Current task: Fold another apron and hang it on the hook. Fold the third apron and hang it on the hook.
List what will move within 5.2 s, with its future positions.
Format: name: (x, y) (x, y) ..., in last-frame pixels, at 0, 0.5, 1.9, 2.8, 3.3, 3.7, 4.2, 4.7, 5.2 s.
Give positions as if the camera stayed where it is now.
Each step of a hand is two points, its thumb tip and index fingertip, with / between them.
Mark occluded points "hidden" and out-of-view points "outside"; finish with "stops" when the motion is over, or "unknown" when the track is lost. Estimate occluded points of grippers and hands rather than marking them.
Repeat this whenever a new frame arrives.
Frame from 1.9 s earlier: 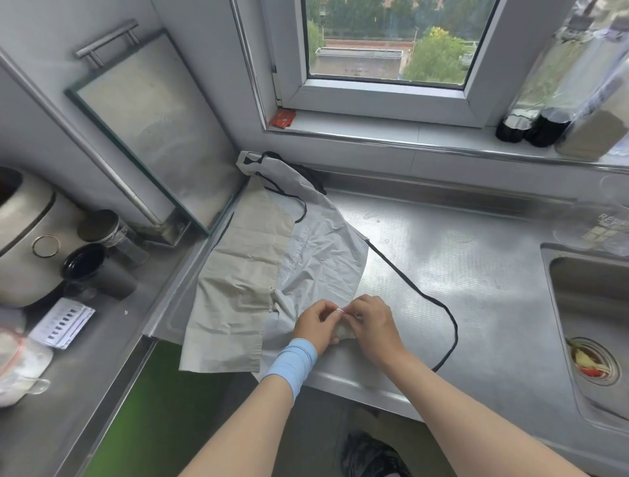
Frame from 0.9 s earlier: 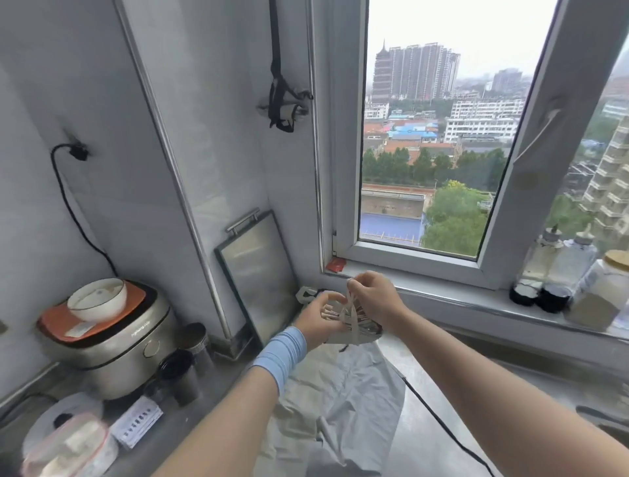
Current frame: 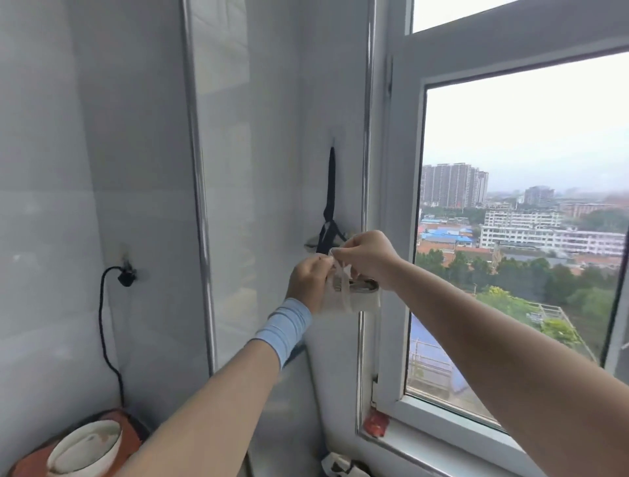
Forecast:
rolled beige apron with cream straps: (349, 293) (327, 210) (331, 179) (326, 187) (329, 187) hidden hidden hidden hidden
beige printed apron with black straps: (342, 466) (342, 466) (342, 466) (342, 466) (342, 466) (342, 466) outside outside outside
left hand: (333, 258)/(340, 271) (317, 167)/(322, 168) (326, 152)/(329, 151) (314, 190)/(311, 178) (357, 351)/(358, 352) outside outside outside outside
right hand: (335, 253)/(340, 262) (335, 172)/(335, 179) (339, 156)/(335, 164) (343, 178)/(339, 168) (367, 350)/(360, 355) outside outside outside outside

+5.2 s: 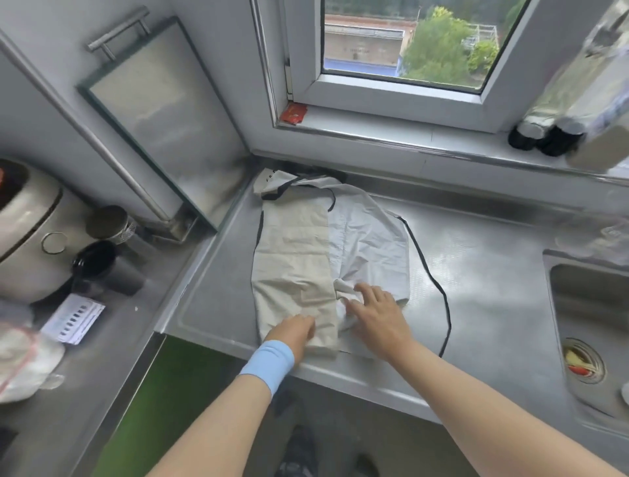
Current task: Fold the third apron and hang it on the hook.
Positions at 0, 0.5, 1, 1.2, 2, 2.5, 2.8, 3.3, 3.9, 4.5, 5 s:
beige printed apron with black straps: (324, 261) (342, 282) (362, 296) (361, 292) (373, 323) (373, 323) (343, 279) (340, 250) (350, 265) (355, 267) (365, 274)
left hand: (303, 349)/(309, 334) (268, 331)/(282, 315) (327, 349)/(343, 317) (369, 367)/(374, 349) (381, 398)/(364, 361) (308, 266)/(309, 255) (279, 231)/(284, 216) (280, 156)/(274, 148) (316, 250)/(308, 215) (320, 259)/(313, 225) (389, 322)/(388, 301)
right hand: (362, 332)/(350, 308) (390, 323)/(378, 324) (400, 377)/(385, 353) (414, 359)/(399, 341) (395, 349)/(390, 340) (370, 259)/(363, 259) (344, 213)/(324, 206) (330, 170)/(331, 175) (327, 251)/(340, 228) (350, 240)/(354, 216) (427, 320)/(437, 299)

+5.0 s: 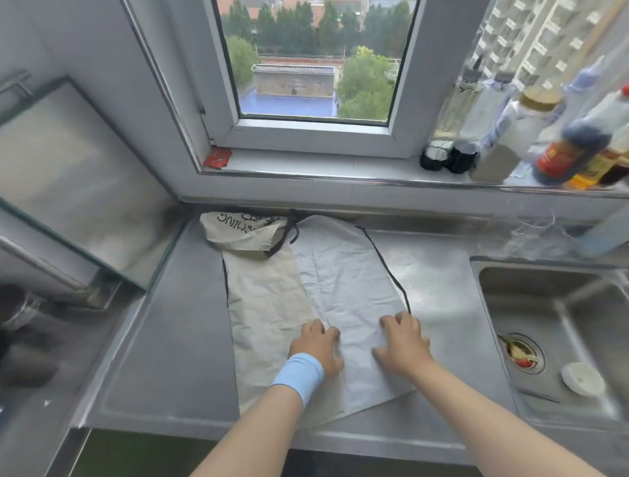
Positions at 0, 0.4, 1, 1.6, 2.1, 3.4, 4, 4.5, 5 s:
beige printed apron with black straps: (310, 310) (313, 312) (309, 326) (280, 338) (283, 339) (264, 319) (272, 315) (276, 314) (273, 302)
left hand: (338, 357)/(335, 334) (344, 384)/(339, 342) (349, 340)/(350, 342) (251, 398)/(248, 396) (279, 330)/(280, 312) (219, 246)/(226, 251) (213, 263)/(226, 259) (254, 265)/(257, 257) (222, 249)/(239, 240)
right hand: (375, 347)/(383, 323) (390, 368)/(413, 347) (363, 349)/(359, 331) (297, 368)/(294, 355) (336, 305)/(325, 296) (283, 243)/(283, 245) (260, 270)/(243, 244) (303, 245)/(301, 229) (260, 253)/(264, 249)

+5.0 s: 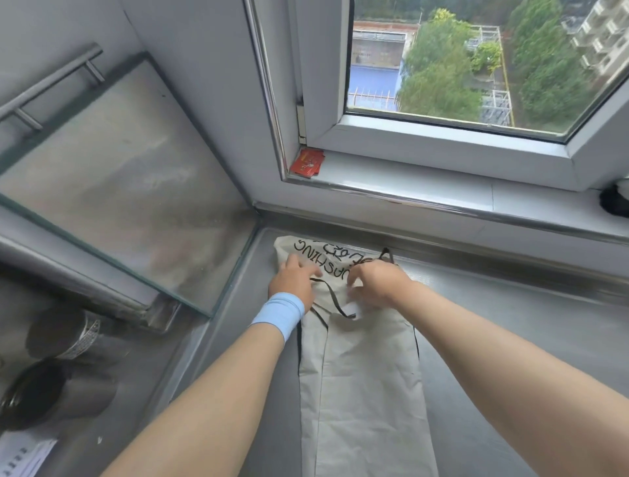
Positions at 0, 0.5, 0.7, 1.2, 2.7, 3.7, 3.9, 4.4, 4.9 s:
beige printed apron with black straps: (359, 364) (358, 365) (358, 365) (361, 359) (352, 334) (376, 343) (381, 347) (373, 345) (365, 361)
left hand: (301, 283)/(322, 272) (315, 287)/(327, 306) (320, 240)/(323, 259) (327, 203)/(333, 196) (358, 245)/(357, 234) (362, 201)/(364, 209) (342, 227)/(356, 223) (296, 237)/(316, 241) (307, 341)/(311, 338)
right hand: (346, 293)/(349, 285) (354, 258)/(351, 254) (349, 241)/(349, 240) (380, 211)/(384, 229) (376, 235)/(379, 225) (399, 253)/(390, 252) (404, 260)/(403, 242) (384, 261)/(382, 212) (322, 340)/(348, 349)

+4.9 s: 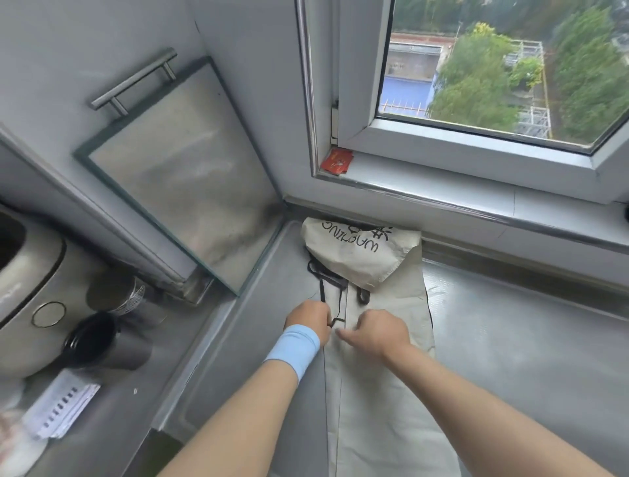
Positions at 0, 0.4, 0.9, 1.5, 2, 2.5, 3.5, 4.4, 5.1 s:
beige printed apron with black straps: (378, 349) (380, 360) (374, 381) (373, 406) outside (375, 423) (366, 377) (361, 355) (367, 375)
left hand: (325, 325)/(329, 323) (344, 366)/(346, 372) (343, 388)/(354, 375) outside/(364, 469) outside (341, 419)/(359, 388) (306, 268)/(298, 253) (302, 235)/(292, 215) (311, 331)/(311, 331)
right hand: (339, 326)/(363, 337) (353, 333)/(362, 341) (365, 392)/(348, 384) outside outside (408, 397)/(400, 399) (398, 269)/(412, 248) (361, 220)/(363, 212) (359, 351)/(352, 347)

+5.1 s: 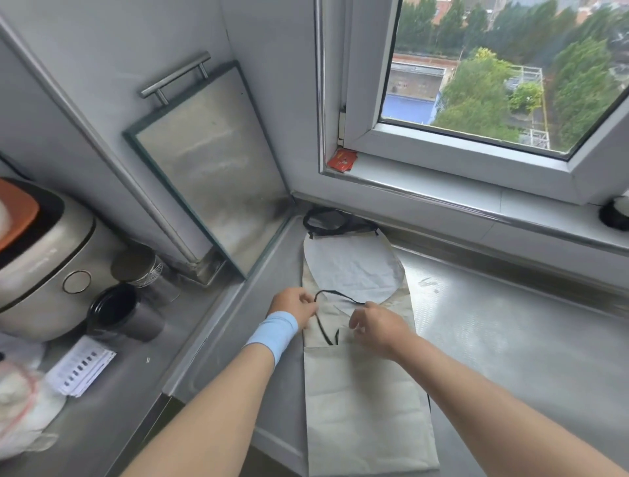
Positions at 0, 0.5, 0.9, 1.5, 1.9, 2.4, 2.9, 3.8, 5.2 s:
beige printed apron with black straps: (364, 349) (365, 351) (361, 328) (363, 338) (365, 348) (378, 375) (387, 392) (388, 343) (393, 360)
left hand: (314, 308)/(314, 307) (332, 344)/(324, 339) (316, 324)/(309, 326) (347, 379)/(352, 339) (369, 457)/(359, 416) (354, 446)/(347, 437) (354, 355)/(339, 358) (372, 317)/(377, 288) (361, 348)/(350, 346)
right hand: (357, 328)/(351, 325) (393, 346)/(390, 336) (395, 311)/(396, 311) (396, 364)/(375, 330) (393, 472)/(377, 408) (396, 461)/(413, 445) (427, 364)/(442, 364) (407, 303)/(406, 282) (425, 342)/(434, 348)

